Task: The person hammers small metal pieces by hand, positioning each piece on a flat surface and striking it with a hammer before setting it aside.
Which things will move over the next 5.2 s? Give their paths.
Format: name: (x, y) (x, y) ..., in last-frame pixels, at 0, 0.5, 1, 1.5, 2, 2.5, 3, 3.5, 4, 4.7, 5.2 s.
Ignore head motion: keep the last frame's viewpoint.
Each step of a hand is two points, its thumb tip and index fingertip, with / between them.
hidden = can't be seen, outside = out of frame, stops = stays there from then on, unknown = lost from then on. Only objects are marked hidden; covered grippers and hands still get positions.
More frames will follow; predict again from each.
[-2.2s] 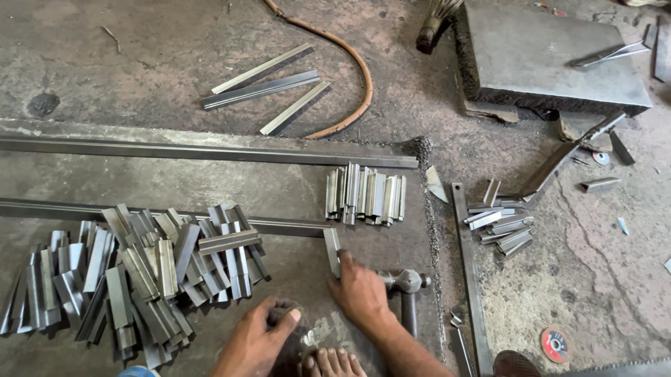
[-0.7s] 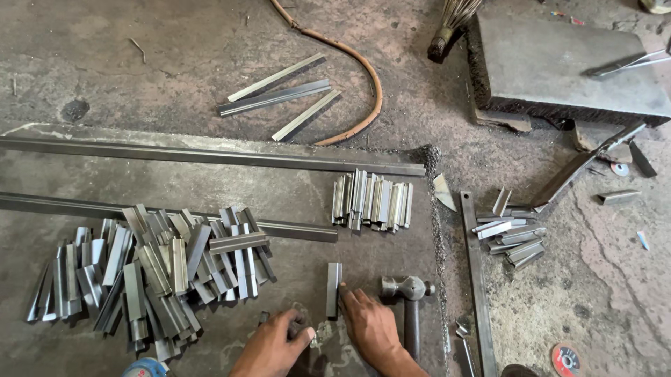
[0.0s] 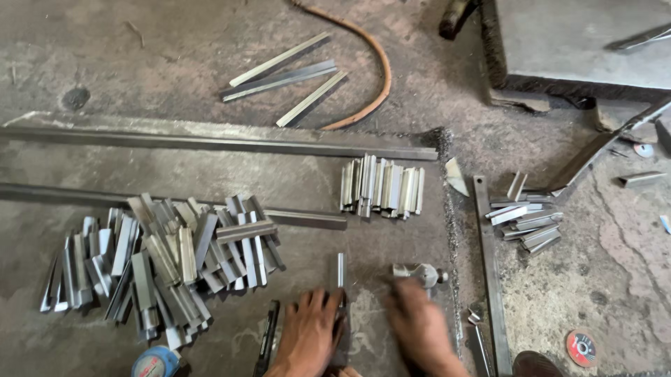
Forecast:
ball-peen hammer: (421, 283) (422, 296) (376, 294) (392, 283) (423, 295) (423, 295) (414, 293) (404, 292) (358, 258) (346, 259) (347, 264)
left hand: (336, 323)/(334, 291) (331, 293)/(325, 282) (330, 297)/(327, 289) (331, 298)/(325, 286) (337, 294)/(331, 282) (330, 289)/(332, 275) (336, 285)/(314, 282) (340, 283)/(323, 289) (341, 286)/(335, 294) stops
right hand: (389, 300)/(386, 280) (418, 327)/(421, 317) (390, 325)/(394, 299) (400, 322)/(408, 294) (421, 330)/(433, 307) (421, 324)/(433, 315) (416, 326)/(429, 313) (414, 319)/(417, 328) (382, 286)/(381, 294) (372, 283)/(373, 289) (375, 288)/(376, 293)

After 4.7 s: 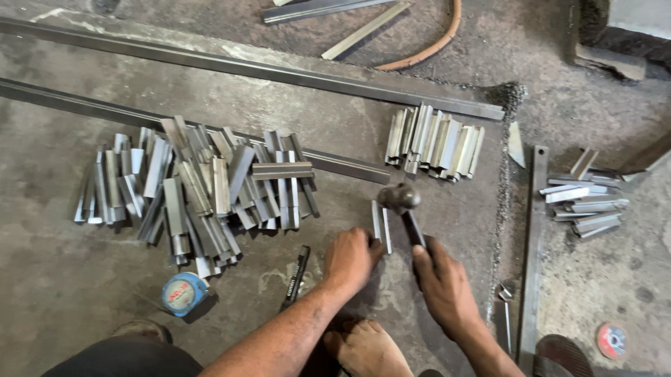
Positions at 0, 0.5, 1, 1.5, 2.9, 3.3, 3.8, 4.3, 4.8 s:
ball-peen hammer: (409, 222) (412, 229) (419, 245) (424, 266) (448, 248) (441, 230) (441, 230) (441, 230) (507, 238)
short folded metal channel piece: (382, 226) (378, 225) (375, 224) (375, 226) (219, 149) stops
short folded metal channel piece: hidden hidden hidden hidden hidden (414, 132) (409, 183) (404, 242) (402, 242)
left hand: (382, 247)/(369, 247) (380, 244)/(368, 247) (378, 242)/(369, 241) (377, 244)/(363, 237) (359, 201)/(363, 223) (358, 196)/(362, 216) (366, 191)/(370, 209) (396, 228)/(406, 198) (397, 246)/(391, 239)
right hand: (417, 248)/(414, 254) (419, 254)/(416, 257) (427, 271)/(429, 277) (426, 289)/(427, 284) (433, 218)/(439, 210) (400, 145)/(410, 151) (444, 175)/(442, 181) (418, 245)/(418, 242) (452, 236)/(445, 234)

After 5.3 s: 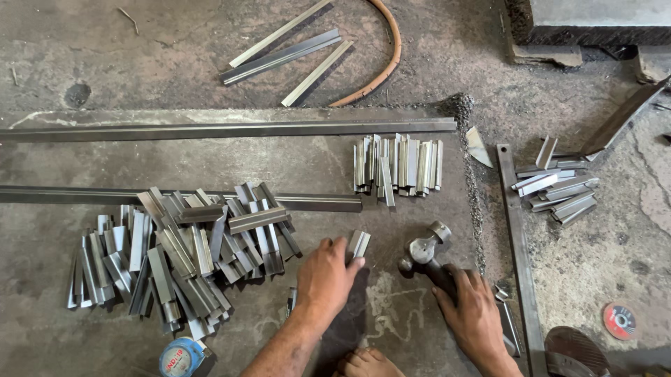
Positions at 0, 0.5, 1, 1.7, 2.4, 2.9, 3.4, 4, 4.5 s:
ball-peen hammer: (436, 272) (420, 267) (393, 264) (367, 285) (355, 294) (380, 279) (443, 292) (449, 286) (450, 286)
short folded metal channel piece: (356, 249) (372, 254) (369, 254) (361, 263) (365, 255) (362, 260) (375, 258) (365, 253) (365, 254)
left hand: (356, 263)/(341, 247) (357, 265)/(353, 263) (352, 269)/(352, 263) (348, 272)/(348, 260) (340, 274)/(343, 261) (342, 284)/(344, 266) (361, 285)/(355, 261) (365, 265)/(351, 262) (365, 265)/(352, 264)
right hand: (435, 290)/(451, 266) (434, 289)/(435, 286) (420, 283)/(421, 265) (402, 295)/(403, 272) (396, 301)/(397, 274) (409, 289)/(413, 266) (445, 307)/(456, 293) (444, 307)/(454, 294) (447, 301)/(454, 297)

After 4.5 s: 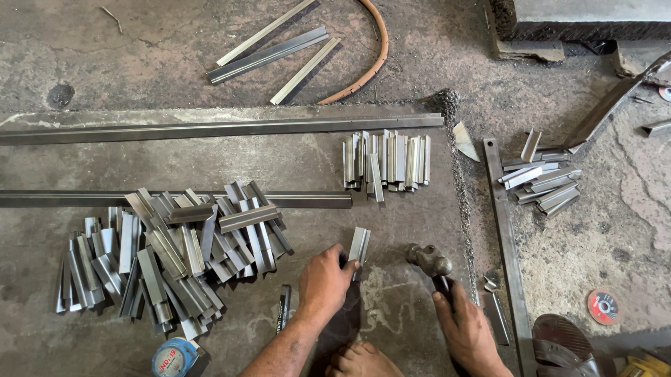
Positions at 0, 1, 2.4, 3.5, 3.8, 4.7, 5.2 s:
ball-peen hammer: (440, 281) (439, 279) (389, 240) (385, 249) (378, 251) (384, 269) (435, 274)
short folded metal channel piece: (358, 250) (358, 254) (347, 245) (344, 242) (342, 244) (344, 243) (365, 254)
left hand: (358, 262)/(344, 261) (346, 251)/(326, 228) (345, 257)/(337, 265) (343, 258)/(337, 265) (342, 257)/(337, 264) (343, 257)/(336, 253) (354, 267)/(358, 252)
right hand: (439, 296)/(447, 291) (436, 298)/(444, 290) (399, 275)/(400, 291) (393, 281)/(398, 292) (392, 281)/(399, 295) (398, 298)/(402, 303) (442, 303)/(432, 309)

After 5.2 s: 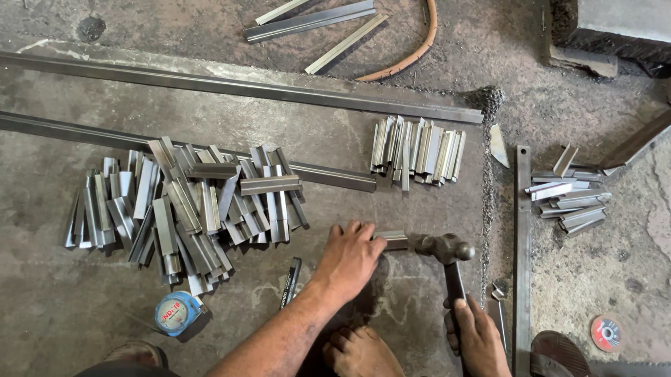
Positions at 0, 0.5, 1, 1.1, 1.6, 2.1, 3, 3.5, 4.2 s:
ball-peen hammer: (452, 272) (438, 268) (433, 260) (415, 258) (427, 264) (439, 252) (439, 260) stops
short folded metal channel piece: (387, 241) (383, 239) (380, 241) (375, 241) (378, 243) (381, 235) (388, 248) (389, 250) (350, 253)
left hand: (374, 253)/(380, 238) (366, 248)/(363, 240) (362, 248)/(360, 237) (361, 246)/(361, 237) (364, 251)/(360, 234) (373, 256)/(360, 233) (370, 249)/(373, 248) (383, 264)/(380, 246) (350, 292)/(331, 263)
right hand: (458, 302)/(445, 307) (452, 300)/(449, 302) (443, 293)/(439, 296) (431, 289)/(431, 291) (438, 295)/(438, 299) (444, 290)/(467, 265) (447, 287)/(470, 263) (454, 291)/(477, 267) (445, 289)/(468, 262)

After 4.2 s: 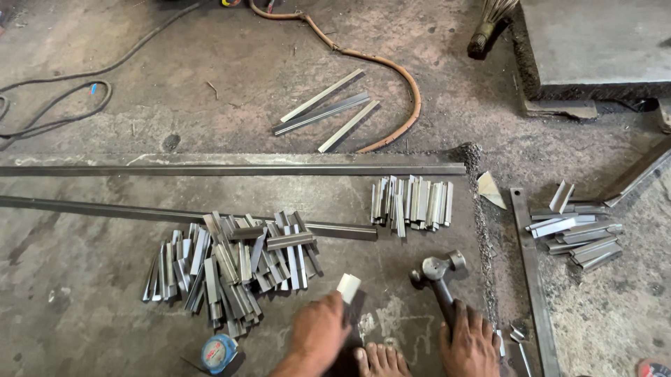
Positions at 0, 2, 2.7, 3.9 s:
short folded metal channel piece: (346, 291) outside outside outside
right hand: (440, 324)/(458, 297) outside outside outside

